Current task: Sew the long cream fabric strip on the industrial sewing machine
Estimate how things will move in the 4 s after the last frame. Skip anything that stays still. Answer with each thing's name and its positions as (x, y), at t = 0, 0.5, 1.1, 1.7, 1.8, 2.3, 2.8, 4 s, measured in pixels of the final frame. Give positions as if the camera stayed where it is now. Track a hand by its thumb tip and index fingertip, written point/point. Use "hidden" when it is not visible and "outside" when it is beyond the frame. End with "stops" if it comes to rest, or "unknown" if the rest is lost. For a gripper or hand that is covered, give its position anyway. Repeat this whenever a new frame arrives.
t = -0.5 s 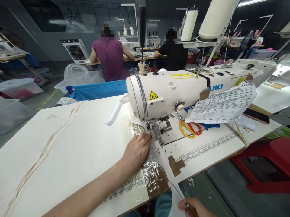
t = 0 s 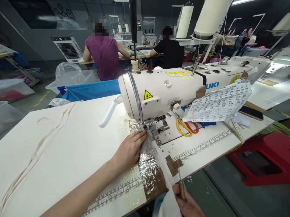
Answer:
sheer white fabric piece: (166, 175) (163, 182) (155, 171) (149, 168) (149, 168) (144, 161) (145, 154) (145, 153)
wooden-handled awl: hidden hidden (166, 161) (155, 153) (154, 154) (152, 154) (153, 145) (152, 141)
left hand: (139, 142)/(149, 135) (140, 138)/(149, 135) (140, 140)/(149, 138) (141, 139)/(147, 134) (141, 140)/(147, 135) (142, 133)/(144, 135) stops

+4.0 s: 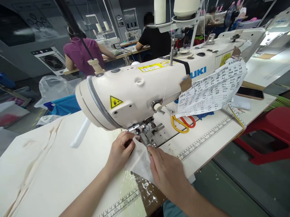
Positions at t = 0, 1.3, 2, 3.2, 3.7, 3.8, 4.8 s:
sheer white fabric piece: (140, 160) (141, 162) (154, 180) (155, 179) (152, 173) (151, 171) (145, 164)
wooden-handled awl: (146, 146) (145, 144) (174, 192) (162, 172) (157, 168) (155, 167) (154, 168)
left hand: (133, 139)/(136, 141) (135, 141)/(139, 141) (138, 151)/(144, 141) (140, 155)/(142, 140) (142, 160)/(145, 144) (142, 159)/(145, 143) (142, 155)/(145, 143)
right hand: (153, 157)/(148, 148) (151, 156)/(147, 147) (181, 197)/(168, 187) (169, 178)/(158, 168) (164, 174)/(154, 164) (163, 172)/(152, 163) (160, 173)/(150, 166)

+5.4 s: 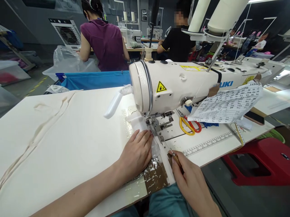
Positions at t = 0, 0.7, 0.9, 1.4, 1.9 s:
sheer white fabric piece: (143, 129) (139, 125) (138, 123) (136, 117) (136, 117)
wooden-handled awl: (174, 156) (176, 157) (176, 155) (159, 156) (153, 142)
narrow cream elastic strip: (167, 164) (167, 164) (167, 165) (156, 144) hidden
left hand: (151, 147)/(154, 136) (152, 149)/(155, 136) (152, 148)/(154, 135) (149, 140)/(151, 130) (147, 138)/(151, 130)
right hand: (175, 159)/(168, 153) (175, 159)/(168, 154) (176, 159)/(171, 148) (158, 155)/(151, 151) (155, 149)/(150, 144)

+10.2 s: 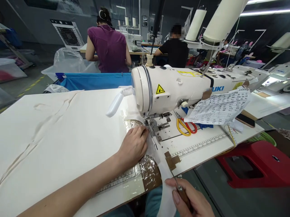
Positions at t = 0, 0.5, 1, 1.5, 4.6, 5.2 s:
sheer white fabric piece: (163, 172) (149, 162) (151, 151) (150, 150) (161, 177) (156, 169)
wooden-handled awl: (166, 180) (159, 179) (154, 137) (152, 137) (177, 176) (167, 157)
left hand: (145, 139)/(149, 131) (144, 128)/(146, 129) (145, 129)/(146, 131) (146, 129)/(146, 131) (139, 134)/(149, 130) (140, 133)/(149, 129)

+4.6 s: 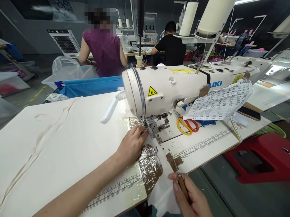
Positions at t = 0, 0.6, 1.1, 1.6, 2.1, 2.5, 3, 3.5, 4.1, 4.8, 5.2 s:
sheer white fabric piece: (164, 181) (158, 172) (153, 165) (144, 169) (146, 153) (145, 148) (144, 149) (144, 148) (144, 148) (145, 149) (142, 148)
wooden-handled awl: (180, 178) (169, 160) (161, 149) (148, 163) (158, 147) (154, 141) (153, 141) (153, 140) (153, 140) (151, 138) (151, 139)
left hand: (139, 137)/(149, 132) (139, 136)/(148, 131) (142, 138)/(149, 134) (143, 137)/(148, 131) (143, 130)/(144, 133) (143, 129)/(144, 132) (143, 128)/(142, 133) (143, 128)/(144, 132) (143, 128)/(143, 132) (140, 131)/(143, 130) (139, 129)/(142, 130)
right hand: (174, 182)/(169, 177) (168, 163)/(161, 158) (162, 152)/(155, 150) (153, 166)/(142, 157) (162, 151)/(157, 143) (158, 147)/(153, 141) (158, 147)/(153, 140) (157, 145)/(152, 139) (158, 145)/(152, 139) (155, 146)/(152, 138) (154, 147)/(151, 139)

